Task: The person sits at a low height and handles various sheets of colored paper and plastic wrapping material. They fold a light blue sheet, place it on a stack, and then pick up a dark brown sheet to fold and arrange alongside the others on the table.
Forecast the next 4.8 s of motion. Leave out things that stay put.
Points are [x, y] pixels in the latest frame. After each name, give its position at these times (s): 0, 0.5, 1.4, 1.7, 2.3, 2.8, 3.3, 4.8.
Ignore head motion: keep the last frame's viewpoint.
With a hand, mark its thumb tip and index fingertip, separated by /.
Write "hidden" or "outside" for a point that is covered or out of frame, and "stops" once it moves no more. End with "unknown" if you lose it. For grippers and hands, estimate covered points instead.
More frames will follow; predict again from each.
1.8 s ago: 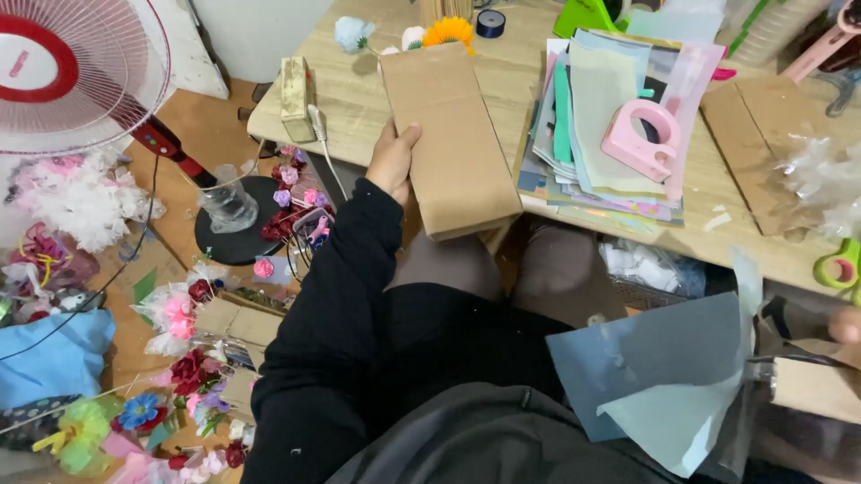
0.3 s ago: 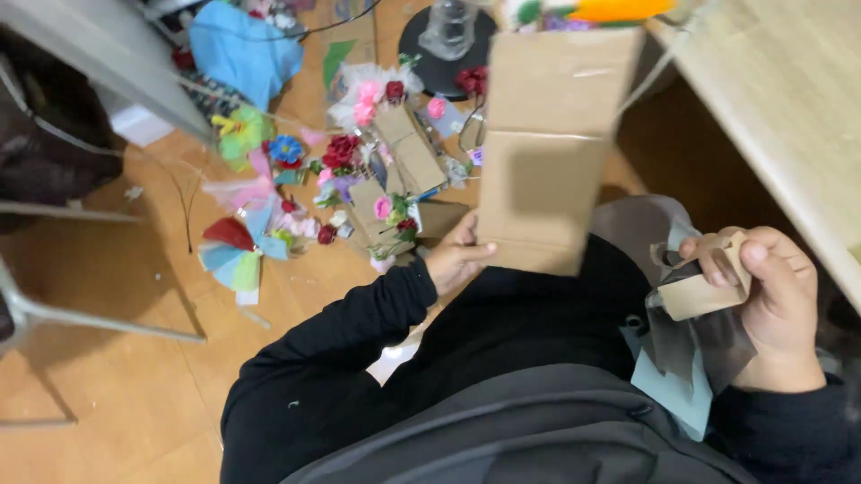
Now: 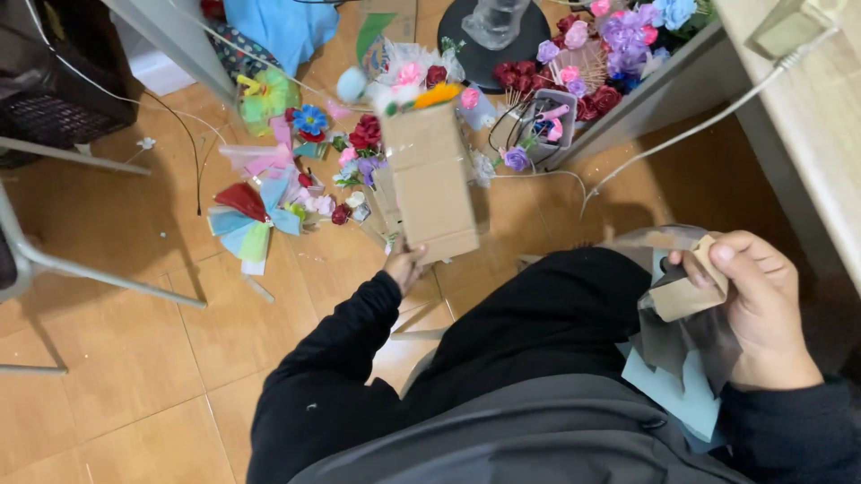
cardboard box with artificial flowers: [432, 180] [372, 214] [571, 242] stops
dark blue sheet with gold edge: [632, 352] [601, 335] [771, 439] [786, 386] outside outside outside hidden
light blue sheet with heart print: [675, 390] [651, 364] [789, 384] [849, 352] outside outside hidden hidden
dark brown translucent sheet: [679, 336] [645, 310] outside outside outside outside outside outside
brown packing tape strip: [689, 289] [644, 269] outside outside outside outside outside outside
left hand: [426, 247]/[415, 223] [385, 255]/[378, 243] [744, 318]/[787, 278] outside outside outside outside outside
right hand: [717, 248]/[705, 264] [660, 228]/[653, 242] outside outside outside outside outside outside

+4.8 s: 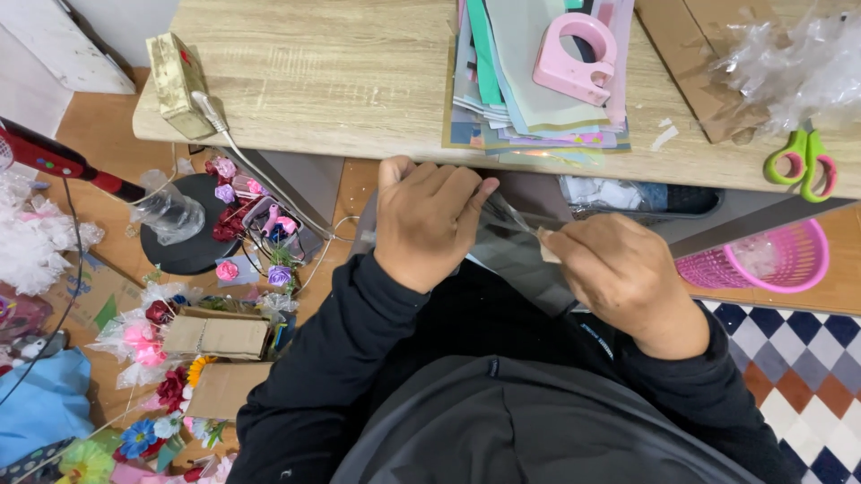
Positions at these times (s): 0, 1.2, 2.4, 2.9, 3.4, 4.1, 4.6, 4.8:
dark blue sheet with gold edge: hidden [423, 280] [444, 265] [427, 287] [427, 291] [465, 282] [482, 266] [472, 262]
light blue sheet with heart print: hidden [453, 247] [465, 266] [464, 267] [463, 267] [475, 287] [540, 192] [530, 181]
dark brown translucent sheet: [518, 255] [496, 251] [533, 289] [532, 289] [532, 290] [539, 301] [550, 278] [546, 278]
brown packing tape strip: [549, 247] [503, 240] [544, 205] [549, 202] [546, 206] [562, 214] [600, 204] [583, 220]
left hand: [489, 180]/[471, 201] [454, 158]/[446, 173] [493, 208]/[479, 220] [491, 207]/[480, 222] [492, 212]/[476, 220] [504, 237]/[486, 239] [485, 218]/[442, 178] [517, 240]/[504, 215]
right hand: [556, 247]/[549, 241] [517, 285]/[535, 283] [855, 54]/outside outside outside [535, 229]/[530, 215] [557, 214]/[581, 195] [539, 232]/[579, 206]

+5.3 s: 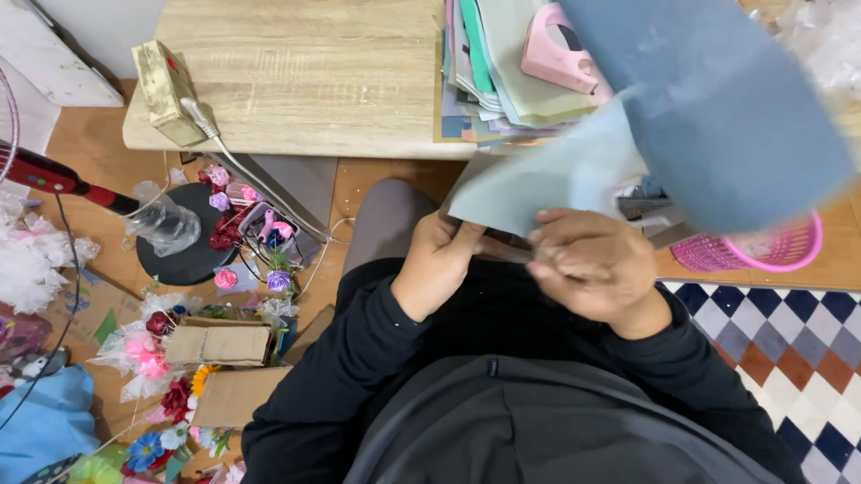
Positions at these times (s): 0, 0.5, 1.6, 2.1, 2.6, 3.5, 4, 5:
dark blue sheet with gold edge: [713, 108] [648, 95] [635, 156] [600, 148] [635, 84] [582, 128] [534, 136] [373, 98]
light blue sheet with heart print: [558, 175] [556, 178] [564, 213] [586, 204] [682, 144] [614, 196] [575, 234] [698, 188]
dark brown translucent sheet: [491, 235] [485, 223] [518, 272] [502, 264] [460, 191] [439, 230] [353, 227] [324, 195]
brown packing tape strip: [565, 262] [597, 232] [561, 275] [576, 276] [607, 219] [615, 305] [622, 300] [720, 289]
left hand: [498, 196]/[521, 223] [456, 223]/[474, 208] [508, 261]/[517, 263] [495, 275]/[504, 279] [366, 220]/[367, 221] [484, 229]/[458, 158] [451, 191]/[463, 186] [339, 155]/[329, 157]
right hand: [531, 269]/[548, 255] [613, 193]/[643, 170] [540, 241]/[547, 227] [577, 226]/[582, 195] [675, 167]/[711, 125] [632, 206]/[621, 156] [626, 196]/[617, 184] [784, 177]/[751, 124]

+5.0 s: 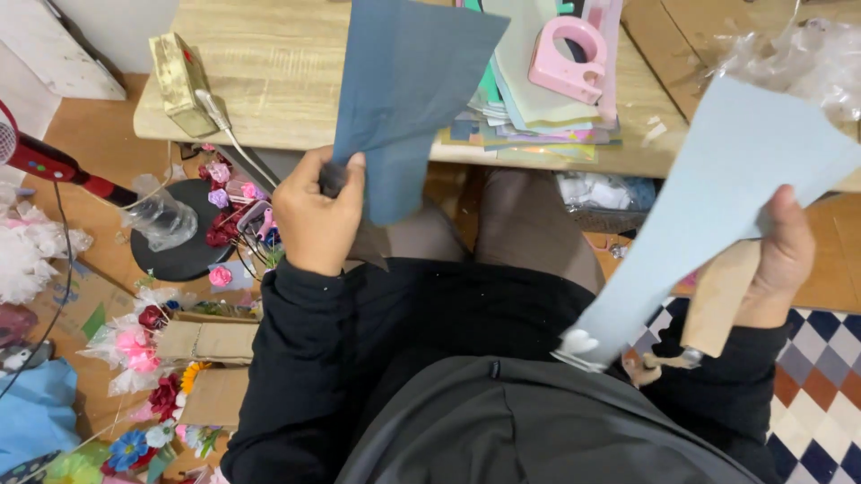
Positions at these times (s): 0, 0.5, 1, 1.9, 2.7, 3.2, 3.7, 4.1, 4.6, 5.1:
dark blue sheet with gold edge: [401, 101] [399, 46] [377, 66] [377, 66] [377, 66] [356, 40] [364, 43] [379, 49] [359, 52] [359, 70]
light blue sheet with heart print: [700, 202] [675, 201] [657, 193] [622, 208] [607, 220] [606, 224] [611, 229] [601, 228] [603, 221] [605, 220]
dark brown translucent sheet: [336, 195] [367, 156] [375, 116] [387, 44] [390, 55] [410, 57] [412, 54] [412, 54] [409, 63] [403, 66]
brown packing tape strip: [720, 298] [697, 289] [682, 274] [645, 279] [631, 285] [628, 287] [634, 293] [621, 289] [622, 288] [625, 294]
left hand: [353, 156]/[342, 159] [375, 23]/[326, 23] unknown
right hand: [782, 193]/[751, 143] [743, 186]/[724, 143] [719, 176]/[706, 143] [675, 187]/[669, 153] [657, 193]/[648, 159] [654, 195]/[646, 157] [662, 200]/[652, 162] [641, 200]/[634, 170] [642, 197]/[634, 167] [653, 196]/[643, 160]

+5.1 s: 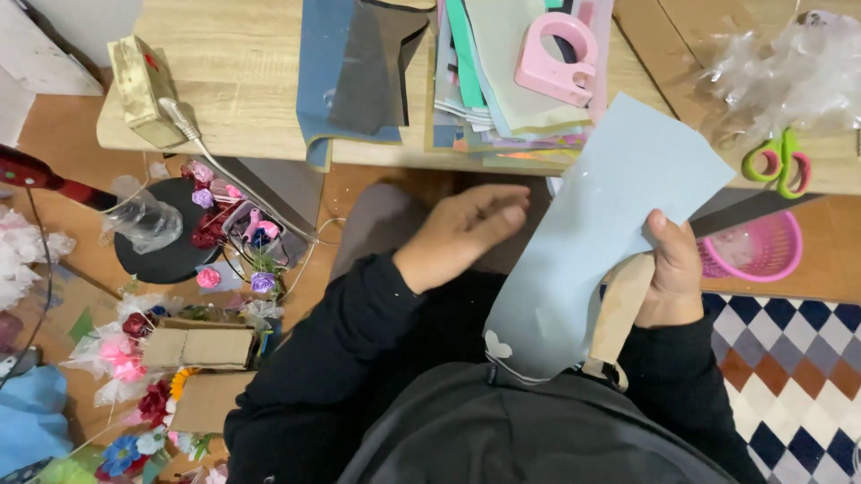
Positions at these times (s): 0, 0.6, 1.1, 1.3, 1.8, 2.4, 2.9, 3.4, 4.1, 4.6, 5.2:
light blue sheet with heart print: [599, 231] [518, 247] [542, 214] [523, 198] [495, 226] [423, 208] [411, 241] [536, 161] [551, 188] [553, 194] [542, 203]
brown packing tape strip: [619, 309] [570, 332] [561, 313] [551, 295] [455, 205] hidden hidden hidden hidden hidden hidden
small clear tape piece: hidden hidden [581, 219] [591, 226] [622, 226] [672, 226] [638, 141] [598, 192] [600, 199] [639, 195] [653, 191]
left hand: [514, 209]/[524, 189] [512, 212]/[530, 190] [552, 244]/[568, 229] [531, 237]/[545, 229] [482, 231]/[490, 237] [370, 186]/[402, 157] [336, 189]/[378, 169] [501, 311]/[504, 342] [473, 247]/[496, 256] [498, 239]/[506, 211] [489, 224]/[505, 252]
right hand: [649, 208]/[638, 168] [675, 210]/[710, 177] [572, 233]/[582, 228] [591, 227]/[595, 226] [670, 199]/[669, 210] [538, 256]/[664, 179] [502, 204]/[611, 142] [503, 228]/[594, 180] [518, 241]/[596, 185] [529, 266]/[625, 190] [548, 261]/[645, 188]

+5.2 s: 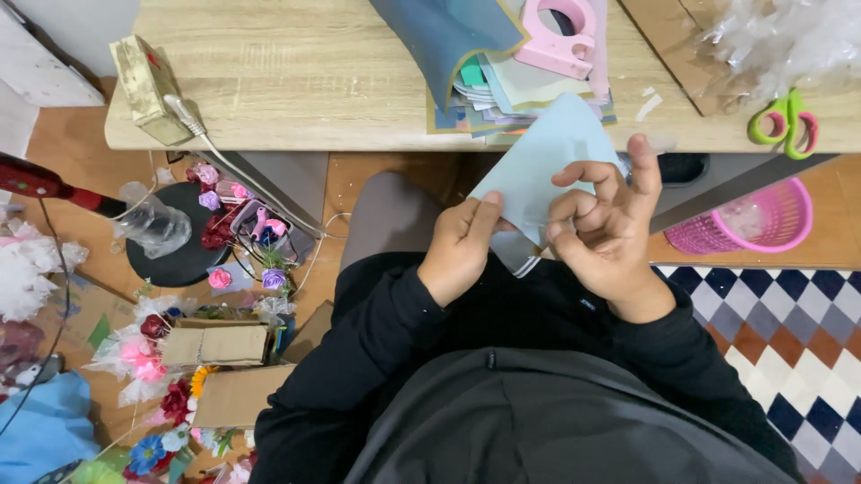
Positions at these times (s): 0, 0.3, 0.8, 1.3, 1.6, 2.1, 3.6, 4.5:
light blue sheet with heart print: [545, 168] [545, 186] [478, 193] [495, 194] [500, 195] [507, 199] [569, 96] [509, 109]
brown packing tape strip: hidden hidden [816, 148] outside hidden hidden outside outside
small clear tape piece: [657, 145] [739, 117] outside hidden hidden hidden hidden hidden
left hand: [493, 194]/[510, 222] [484, 204]/[460, 244] [409, 194]/[404, 233] [429, 191]/[434, 221] [433, 190]/[458, 199] [436, 193]/[461, 202] [535, 174]/[536, 122] [413, 102]/[433, 78]
right hand: [554, 227]/[648, 142] [603, 205]/[717, 125] outside [816, 19]/[797, 5] [801, 44]/[790, 36] [775, 31]/[788, 42] [601, 130]/[629, 77] [599, 169]/[617, 138]

